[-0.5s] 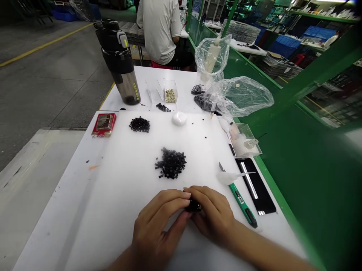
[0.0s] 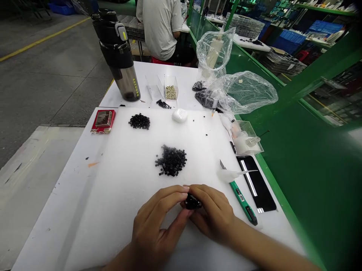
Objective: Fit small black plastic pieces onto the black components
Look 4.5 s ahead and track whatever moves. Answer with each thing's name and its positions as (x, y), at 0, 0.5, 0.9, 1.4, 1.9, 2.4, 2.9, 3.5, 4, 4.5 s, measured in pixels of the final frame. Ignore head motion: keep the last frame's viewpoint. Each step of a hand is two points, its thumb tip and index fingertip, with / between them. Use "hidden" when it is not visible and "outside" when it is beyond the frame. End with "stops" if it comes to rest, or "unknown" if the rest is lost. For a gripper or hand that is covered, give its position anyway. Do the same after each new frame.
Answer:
black plastic component: (192, 202) (194, 194) (195, 188) (195, 187) (195, 185) (195, 182) (194, 184) (189, 184) (187, 183) (195, 178)
left hand: (182, 206)/(188, 197) (180, 204)/(188, 197) (184, 204)/(187, 191) (184, 201)/(187, 190) (183, 197)/(186, 182) (180, 191)/(185, 183) (181, 190)/(184, 183) (182, 192)/(181, 187) (186, 191)/(180, 177) (185, 192)/(188, 185)
right hand: (191, 206)/(187, 191) (204, 197)/(193, 184) (204, 194)/(195, 182) (202, 194)/(195, 182) (198, 196)/(191, 186) (199, 194)/(190, 185) (196, 202)/(189, 191) (199, 193)/(190, 183) (195, 193)/(188, 183) (195, 196)/(195, 183)

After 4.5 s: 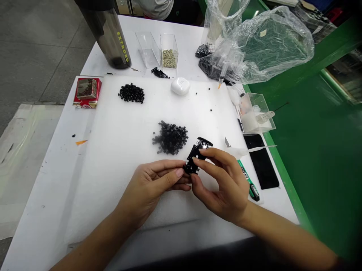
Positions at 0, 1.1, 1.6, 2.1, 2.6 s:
black plastic component: (197, 156) (199, 162) (196, 159) (192, 161) (193, 162)
left hand: (185, 170)/(188, 163) (184, 171)/(186, 165) (183, 168)/(186, 164) (183, 168)/(184, 169) (183, 168)/(186, 171)
right hand: (196, 175)/(197, 161) (194, 180)/(193, 169) (194, 177)/(197, 161) (190, 179)/(192, 162) (194, 175)/(192, 163)

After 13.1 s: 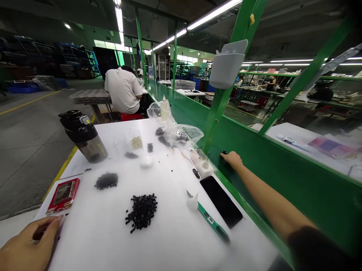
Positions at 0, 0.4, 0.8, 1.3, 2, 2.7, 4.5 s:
black plastic component: (225, 154) (237, 164) (146, 228) (150, 239) (152, 243) (150, 242) hidden
right hand: (223, 152)/(226, 154) (242, 161)/(248, 154) (139, 209)/(143, 217) (140, 225)/(145, 232) (141, 232)/(144, 240) (139, 229)/(143, 236) unknown

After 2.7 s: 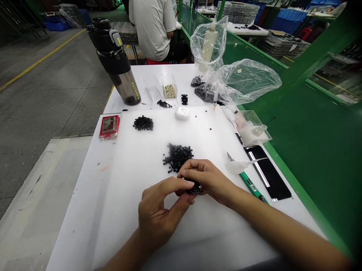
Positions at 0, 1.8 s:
left hand: (190, 195)/(194, 186) (185, 184)/(193, 180)

